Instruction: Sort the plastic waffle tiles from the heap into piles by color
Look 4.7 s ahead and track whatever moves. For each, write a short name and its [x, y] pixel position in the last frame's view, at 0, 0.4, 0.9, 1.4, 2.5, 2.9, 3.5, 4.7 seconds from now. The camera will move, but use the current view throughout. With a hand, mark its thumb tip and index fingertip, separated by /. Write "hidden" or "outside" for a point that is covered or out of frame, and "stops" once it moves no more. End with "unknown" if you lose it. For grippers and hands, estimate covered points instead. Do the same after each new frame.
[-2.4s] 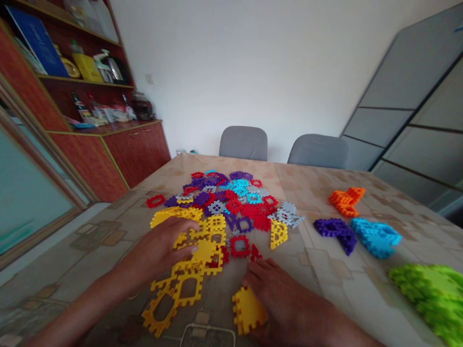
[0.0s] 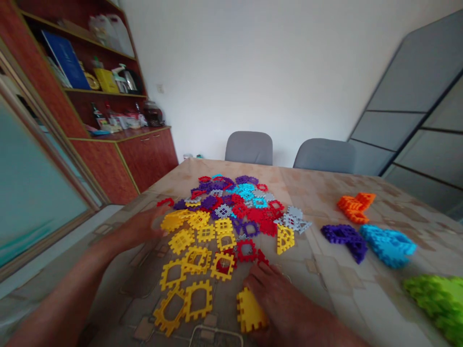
solid yellow square tile: [172, 222] [173, 221] [203, 226] [259, 310] [262, 314] [259, 310] [314, 296] [359, 287]
left hand: [172, 225]/[173, 207] [170, 223]/[175, 210] [200, 236]/[199, 215] [248, 342]/[259, 278] outside/[259, 275] [240, 342]/[255, 268] [245, 320]/[258, 273] [241, 319]/[263, 288]
right hand: [248, 341]/[241, 293] outside/[244, 291] [277, 327]/[261, 266] [277, 312]/[265, 273] outside/[239, 284] outside/[240, 279] [325, 326]/[302, 281] [359, 297]/[346, 262]

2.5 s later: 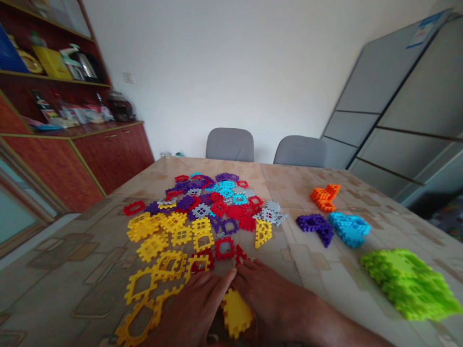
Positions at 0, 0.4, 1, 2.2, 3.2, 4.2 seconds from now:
solid yellow square tile: [237, 310] [235, 307] [287, 283] [326, 269] [327, 265] [330, 266]
left hand: [224, 346]/[237, 272] [217, 342]/[233, 265] [221, 319]/[235, 270] [218, 318]/[240, 283] [216, 319]/[241, 297] [215, 319]/[242, 298]
right hand: outside/[215, 284] [237, 345]/[217, 279] [297, 310]/[278, 271] [327, 277]/[316, 248] [324, 269]/[315, 247] [344, 280]/[313, 254]

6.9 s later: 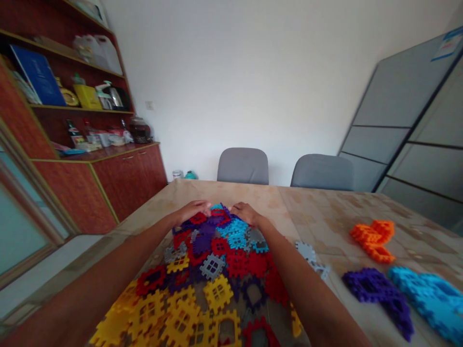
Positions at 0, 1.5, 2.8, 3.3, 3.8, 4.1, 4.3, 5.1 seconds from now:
heap of mixed-color waffle tiles: [216, 253] [213, 289] [207, 288] stops
red square window tile: hidden hidden hidden [248, 283] [244, 283] [258, 314] outside outside
right hand: [228, 214]/[229, 209] [266, 265]/[254, 261] outside outside/[202, 346] [245, 298]/[240, 271] [255, 333]/[251, 287] outside [284, 322]/[278, 331]

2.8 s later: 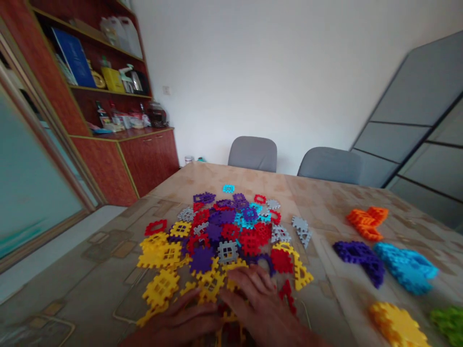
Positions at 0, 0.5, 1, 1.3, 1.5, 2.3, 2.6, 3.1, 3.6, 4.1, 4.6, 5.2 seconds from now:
red square window tile: hidden [255, 236] [252, 238] [262, 253] [265, 319] [272, 336] [272, 336] hidden hidden hidden hidden hidden
red square window tile: hidden hidden hidden hidden [260, 233] [261, 234] [266, 300] [274, 337] [270, 331] hidden hidden hidden
red square window tile: hidden hidden hidden hidden hidden hidden hidden hidden [257, 281] [273, 336] [267, 334] [266, 333]
right hand: [225, 346]/[217, 295] [228, 277]/[222, 268] [251, 249]/[248, 231] [259, 266]/[257, 240] [261, 343]/[257, 286] [281, 265]/[276, 269] [284, 263]/[278, 268] [287, 260]/[282, 267] [292, 257]/[287, 262] [291, 257]/[285, 261] [269, 240]/[267, 229] [264, 242]/[259, 227]

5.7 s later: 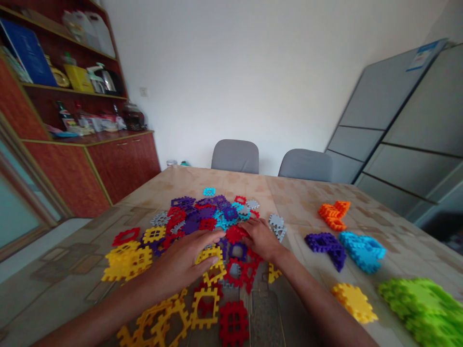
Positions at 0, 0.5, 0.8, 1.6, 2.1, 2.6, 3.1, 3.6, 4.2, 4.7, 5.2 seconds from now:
red square window tile: [235, 234] [243, 303] [232, 319] [230, 322] [230, 328] stops
red square frame tile: [207, 304] [207, 304] [207, 304] [207, 304] [200, 299] [198, 291] [208, 291] [225, 283] [262, 322] [261, 319] [261, 324]
yellow square frame tile: [205, 307] [205, 307] [205, 307] [207, 307] [200, 296] [186, 271] hidden hidden hidden hidden hidden
left hand: [213, 253]/[224, 235] [209, 243]/[216, 229] [206, 258]/[216, 246] [194, 324]/[220, 277] [183, 315]/[216, 274] [185, 252]/[195, 251] [195, 299]/[207, 297] [217, 277]/[231, 259] outside/[250, 292] outside/[250, 291] outside/[238, 306]
right hand: [244, 237]/[237, 230] [239, 298]/[226, 295] [236, 309]/[222, 294] outside/[222, 298] outside/[228, 307] [235, 332]/[230, 287] [256, 286]/[248, 275] [235, 287]/[231, 287] [277, 322]/[262, 297] [268, 328]/[250, 292] [241, 288]/[236, 268]

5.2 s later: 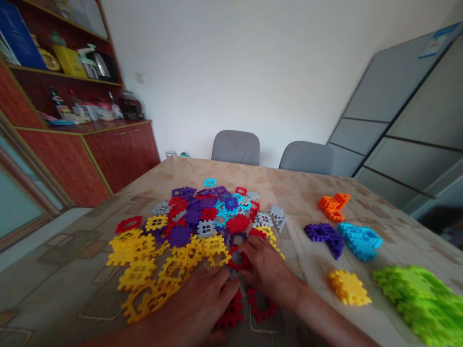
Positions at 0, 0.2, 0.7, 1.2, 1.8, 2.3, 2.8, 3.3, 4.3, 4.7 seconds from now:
red square frame tile: [238, 257] [238, 257] [252, 266] [261, 288] [262, 294] [260, 298] stops
left hand: [223, 342]/[239, 289] outside/[238, 290] outside/[239, 288] outside/[237, 291] outside/[238, 290] outside/[238, 289] outside/[238, 289] outside/[238, 290] [182, 226]/[191, 213] [180, 229]/[190, 216]
right hand: [242, 273]/[237, 255] [244, 270]/[237, 248] [260, 277]/[237, 248] [265, 288]/[254, 268] [267, 302]/[248, 273] [264, 316]/[250, 280] [268, 271]/[255, 257] [261, 242]/[256, 240] [261, 247]/[255, 238] [260, 233]/[252, 227]

